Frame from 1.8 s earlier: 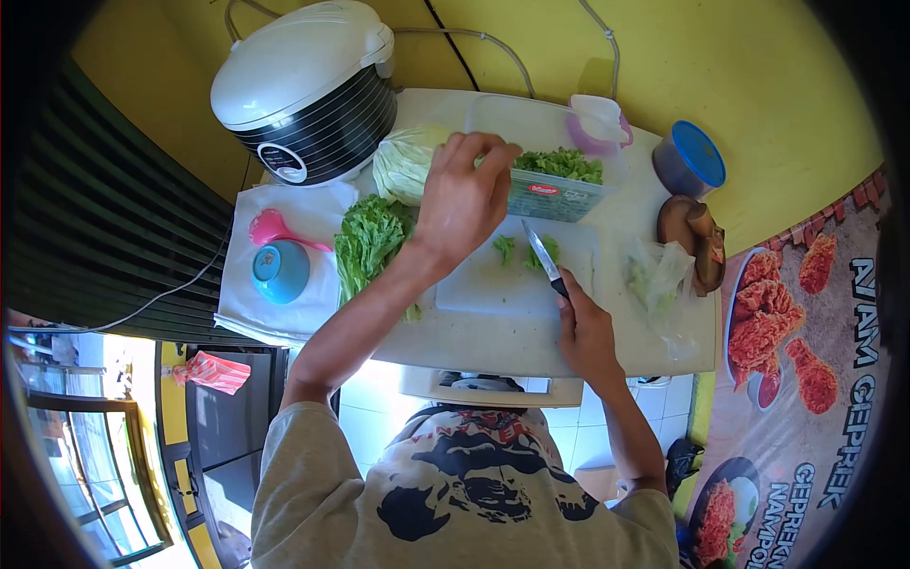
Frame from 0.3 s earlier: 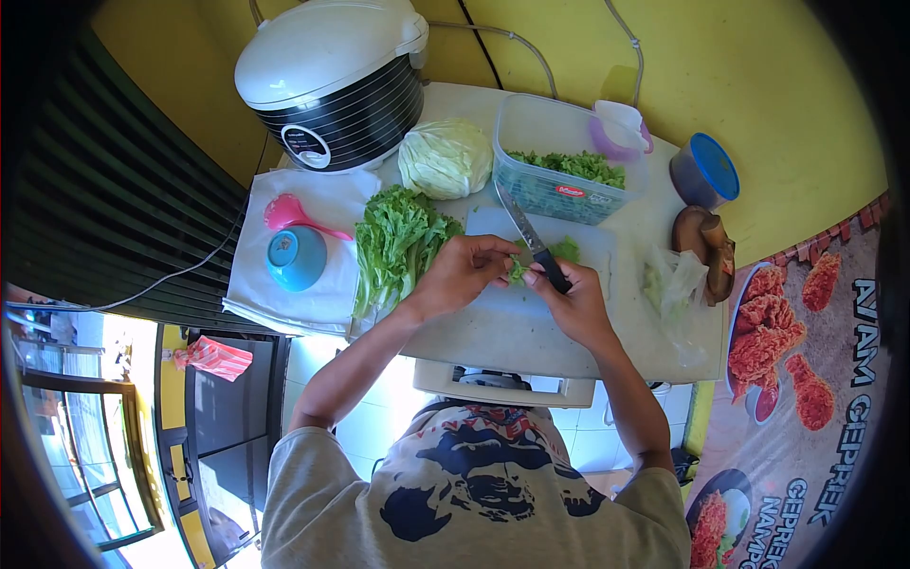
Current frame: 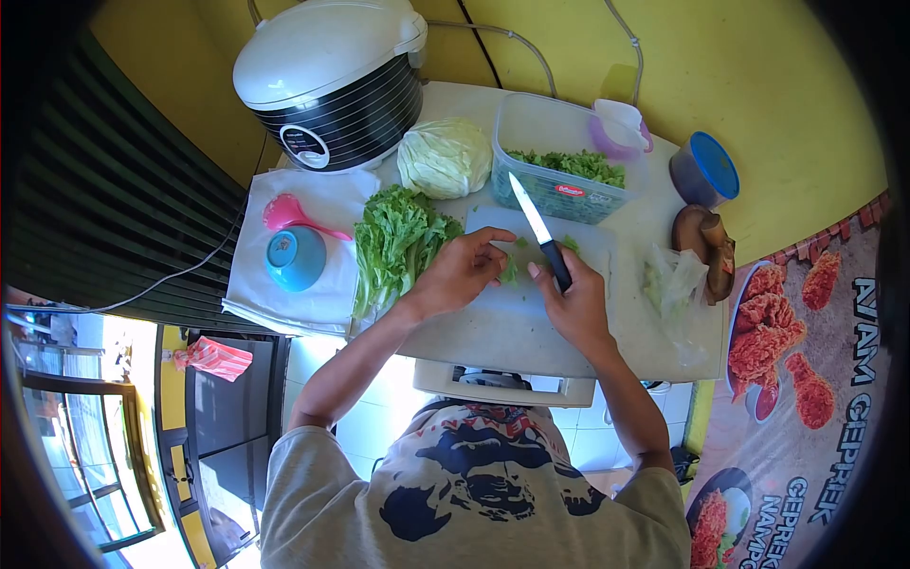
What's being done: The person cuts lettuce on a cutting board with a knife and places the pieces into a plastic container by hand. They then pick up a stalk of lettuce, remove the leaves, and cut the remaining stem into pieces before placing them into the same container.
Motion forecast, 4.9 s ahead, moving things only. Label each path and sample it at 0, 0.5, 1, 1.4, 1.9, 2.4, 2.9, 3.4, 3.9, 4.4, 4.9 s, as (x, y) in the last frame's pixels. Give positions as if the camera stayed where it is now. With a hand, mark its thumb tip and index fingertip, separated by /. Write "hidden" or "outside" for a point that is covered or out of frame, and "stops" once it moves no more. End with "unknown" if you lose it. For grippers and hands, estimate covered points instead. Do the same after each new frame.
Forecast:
black-handled knife: (542, 233) (524, 243) (522, 267) (534, 282) (525, 273) (554, 270) (562, 276) (566, 263) (564, 270) (612, 267) (590, 250)
small lettuce piece: (513, 269) (509, 280) (498, 259) (499, 256) (496, 254) (497, 249) (531, 269) (528, 208) (522, 138) hidden hidden
leafy lettuce piece: (567, 248) (567, 248) (567, 248) (567, 248) (567, 248) (567, 248) (567, 248) (567, 248) (567, 248) (568, 256) (558, 274)
left hand: (500, 267)/(513, 240) (500, 283)/(511, 247) (487, 266)/(488, 235) (497, 286)/(499, 270) (494, 287)/(497, 272) (490, 273)/(490, 266) (519, 265)/(517, 255) (520, 263)/(524, 255) (520, 141)/(525, 122) (560, 245)/(550, 230) (555, 286)/(558, 260)
right hand: (533, 268)/(542, 262) (515, 280)/(520, 276) (541, 307)/(537, 269) (566, 317)/(551, 285) (561, 303)/(540, 273) (575, 305)/(565, 271) (583, 311)/(575, 277) (578, 295)/(578, 267) (578, 302)/(575, 274) (607, 301)/(611, 281) (565, 283)/(573, 267)

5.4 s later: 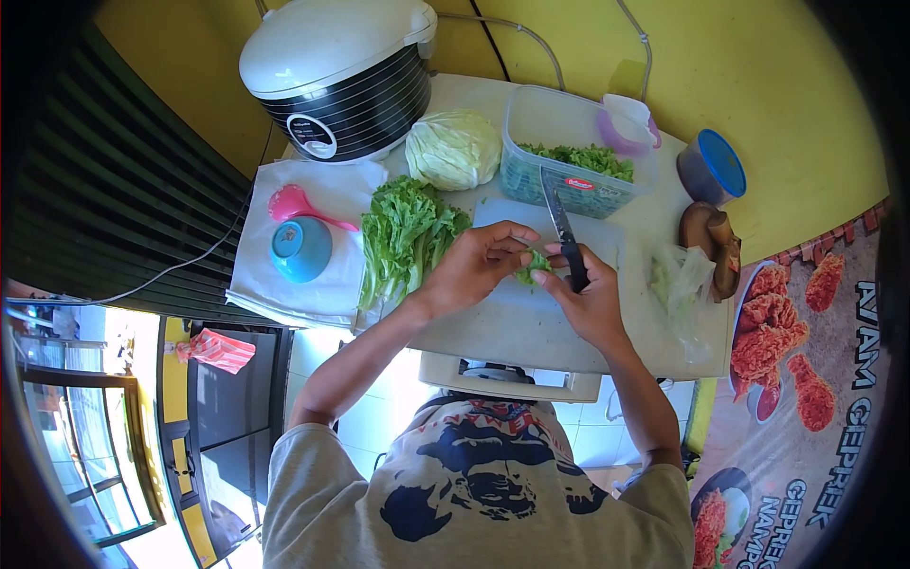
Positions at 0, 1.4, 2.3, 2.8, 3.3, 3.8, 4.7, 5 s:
black-handled knife: (564, 232) (553, 284) (548, 284) (533, 264) (524, 253) (550, 292) (551, 273) (544, 274)
leafy lettuce piece: (533, 266) (516, 252) (514, 242) (516, 242) (515, 242) (513, 242) (539, 235) (539, 235)
left hand: (529, 264)/(535, 239) (501, 271)/(511, 238) (508, 289)/(507, 248) (509, 286)/(506, 247) (509, 287)/(506, 246) (507, 279)/(505, 248) (493, 276)/(506, 261) (497, 284)/(509, 263)
right hand: (538, 271)/(545, 257) (571, 326)/(567, 287) (572, 323)/(564, 286) (557, 312)/(550, 272) (546, 301)/(538, 257) (572, 338)/(565, 298) (571, 317)/(566, 279) (572, 316)/(560, 278)

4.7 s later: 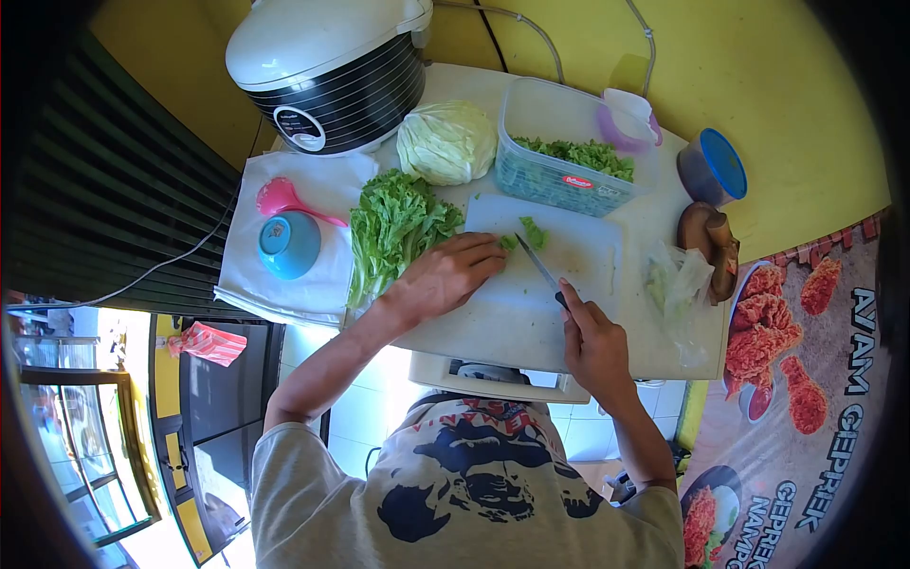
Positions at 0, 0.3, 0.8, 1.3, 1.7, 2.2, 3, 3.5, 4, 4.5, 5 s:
black-handled knife: (546, 273) (538, 274) (527, 260) (541, 263) (538, 281) (516, 268) (544, 266) (570, 267) (570, 266) (575, 259) (569, 259)
leafy lettuce piece: (532, 233) (532, 233) (532, 233) (532, 233) (532, 233) (532, 233) (532, 233) (532, 233) (532, 233) (531, 238) (509, 248)
left hand: (486, 275)/(500, 260) (490, 283)/(502, 262) (492, 282)/(500, 261) (488, 288)/(501, 262) (479, 296)/(501, 268) (479, 293)/(499, 271) (495, 244)/(498, 224) (511, 238)/(517, 227) (525, 132)/(530, 115) (529, 225)/(526, 218) (511, 220)/(521, 194)
right hand: (565, 319)/(561, 280) (566, 317)/(554, 278) (562, 298)/(544, 263) (572, 301)/(557, 265) (573, 315)/(557, 282) (555, 305)/(535, 271) (573, 309)/(563, 272) (587, 303)/(582, 267) stops

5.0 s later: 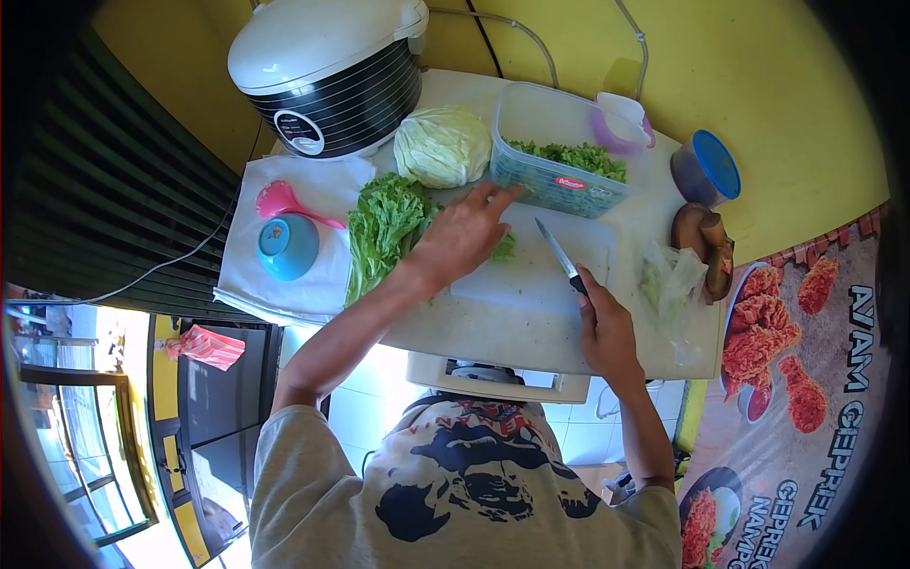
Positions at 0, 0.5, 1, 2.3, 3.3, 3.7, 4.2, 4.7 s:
black-handled knife: (563, 259) (546, 268) (531, 266) (530, 283) (543, 243) (535, 272) (564, 253) (567, 250)
left hand: (505, 221)/(515, 196) (489, 279)/(496, 266) (487, 280)/(495, 265) (478, 290)/(494, 264) (484, 292)/(493, 257) (483, 280)/(483, 229) (504, 265)/(513, 257) (533, 141)/(549, 130)
right hand: (584, 303)/(580, 265) (578, 303)/(563, 270) (559, 306)/(545, 268) (560, 323)/(548, 287) (566, 279)/(555, 245) (569, 305)/(555, 274) (584, 289)/(577, 257) (584, 287)/(579, 256)

